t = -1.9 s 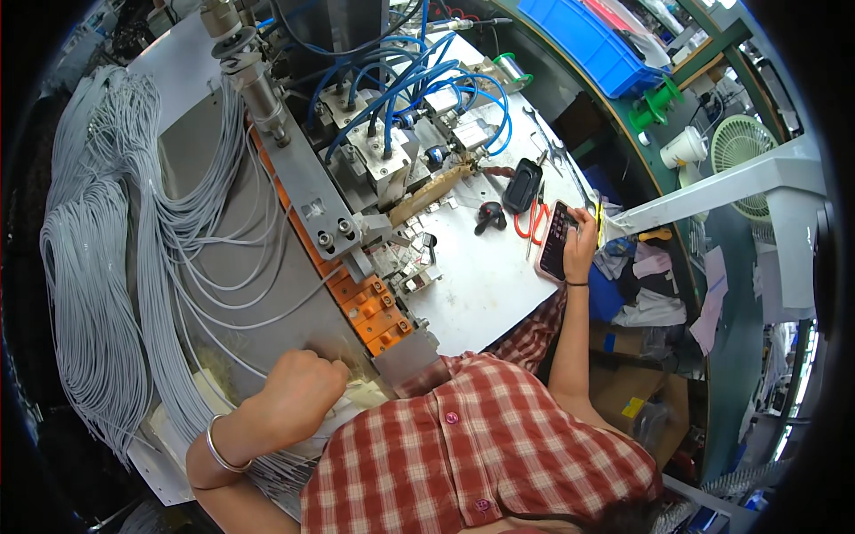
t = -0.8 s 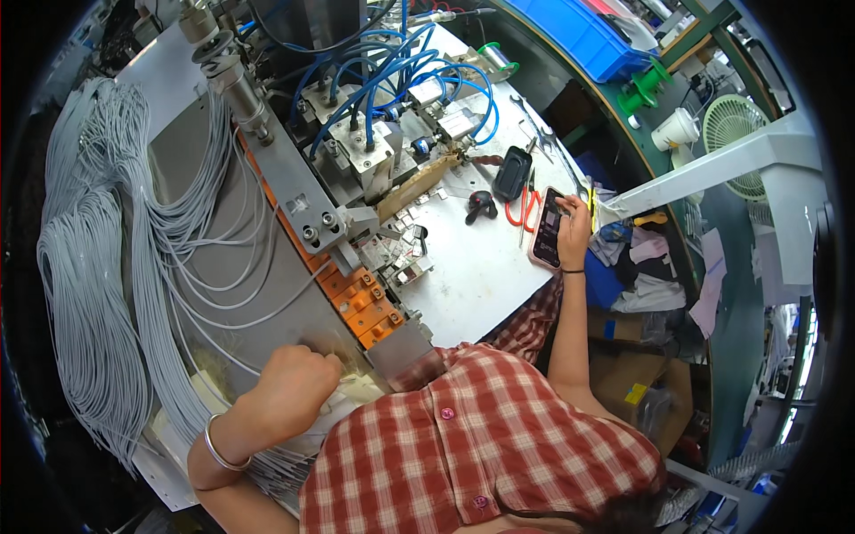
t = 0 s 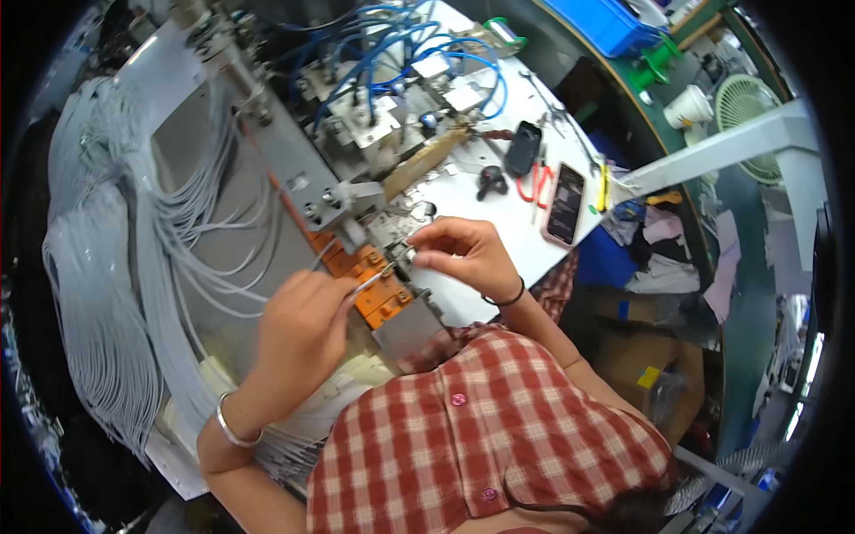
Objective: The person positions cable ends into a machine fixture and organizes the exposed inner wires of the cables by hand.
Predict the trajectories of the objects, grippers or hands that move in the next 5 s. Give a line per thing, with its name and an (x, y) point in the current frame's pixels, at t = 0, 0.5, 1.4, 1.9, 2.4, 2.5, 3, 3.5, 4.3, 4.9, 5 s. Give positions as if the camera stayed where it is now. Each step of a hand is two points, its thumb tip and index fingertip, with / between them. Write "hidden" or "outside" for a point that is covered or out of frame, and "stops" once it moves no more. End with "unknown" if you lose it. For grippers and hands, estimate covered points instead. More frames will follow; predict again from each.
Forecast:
single grey cable: (243, 291) (238, 286) (251, 281) (243, 290) (272, 292) (272, 292) (272, 292) hidden hidden hidden hidden
bundle of grey cables: (163, 307) (163, 307) (163, 307) (163, 307) (163, 307) (163, 307) (193, 288) (192, 291) (198, 280) stops
left hand: (351, 302)/(356, 290) (348, 293)/(350, 284) (348, 298)/(352, 290) (337, 305)/(337, 299) (180, 337)/(188, 315) (171, 334)/(172, 315) (248, 371)/(244, 364) (286, 295)/(297, 264) (348, 305)/(353, 272) (344, 312)/(347, 297) (343, 310)/(345, 298)
right hand: (420, 255)/(413, 246) (388, 258)/(383, 255) (397, 250)/(403, 256) (394, 253)/(397, 257) (426, 239)/(424, 243) (433, 243)/(430, 251) (437, 265)/(431, 268) (580, 470)/(562, 472) (405, 244)/(399, 241) (406, 264)/(398, 264) (406, 252)/(401, 253)

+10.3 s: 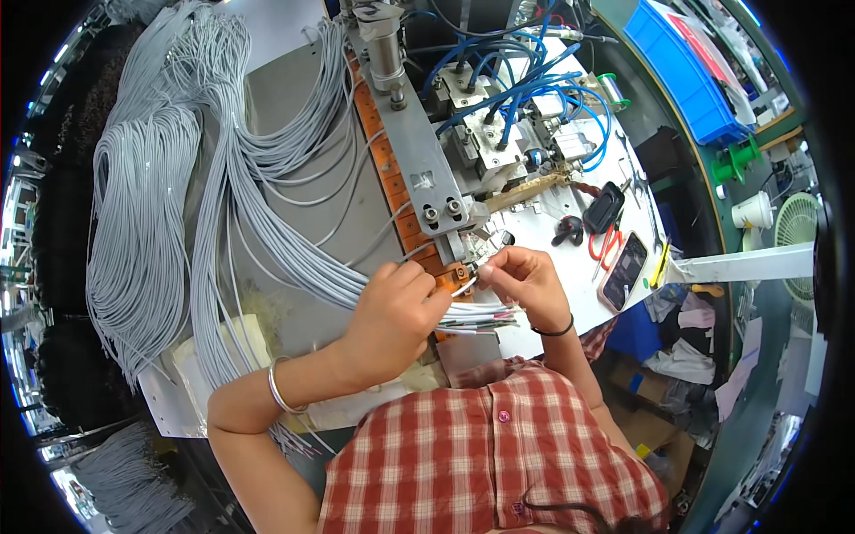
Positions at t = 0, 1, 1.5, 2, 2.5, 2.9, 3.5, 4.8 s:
left hand: (421, 320)/(430, 314) (414, 316)/(428, 298) (414, 320)/(430, 302) (412, 318)/(421, 311) (418, 314)/(438, 295) (412, 312)/(424, 296) (418, 320)/(438, 301) (414, 319)/(423, 314)

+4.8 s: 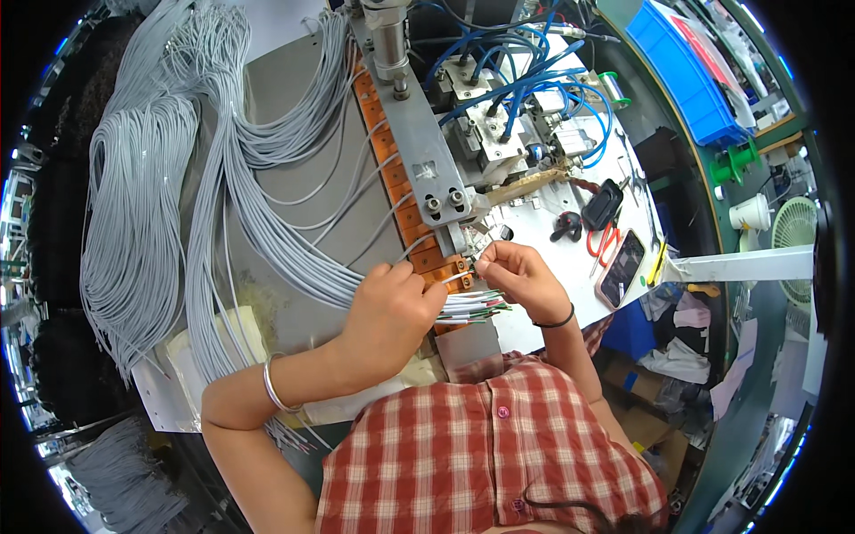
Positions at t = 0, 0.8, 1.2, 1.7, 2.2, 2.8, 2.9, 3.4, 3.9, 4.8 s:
left hand: (413, 313)/(422, 308) (415, 301)/(417, 297) (409, 311)/(415, 305) (417, 315)/(424, 309) (408, 315)/(415, 307) (412, 312)/(419, 307) (415, 308)/(421, 307) (414, 312)/(423, 303) (418, 318)/(431, 307) (385, 325)/(400, 318)
right hand: (480, 267)/(481, 276) (479, 260)/(477, 256) (483, 261)/(481, 261) (481, 268)/(480, 267) (478, 266)/(480, 275) (485, 268)/(487, 274) (490, 266)/(491, 272) (487, 277)/(489, 272) (483, 270)/(485, 270) (606, 249)/(626, 238)

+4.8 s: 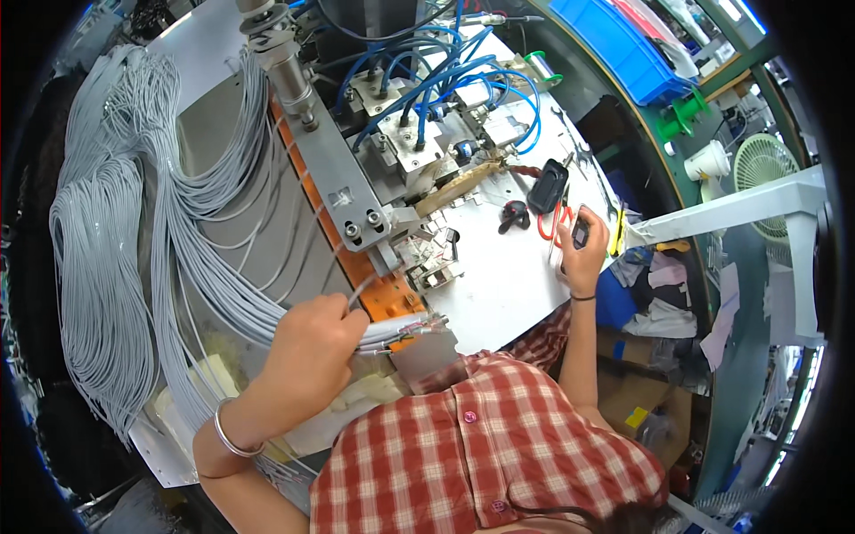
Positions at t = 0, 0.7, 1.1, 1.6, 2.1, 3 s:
left hand: (341, 352)/(352, 342) (347, 335)/(357, 323) (347, 336)/(360, 320) (351, 337)/(373, 317) (351, 328)/(373, 303) (360, 337)/(371, 312)
right hand: (559, 229)/(578, 214) (568, 233)/(589, 216) (567, 230)/(587, 215) (576, 231)/(592, 220) (594, 247)/(596, 232) (416, 277)/(409, 274)

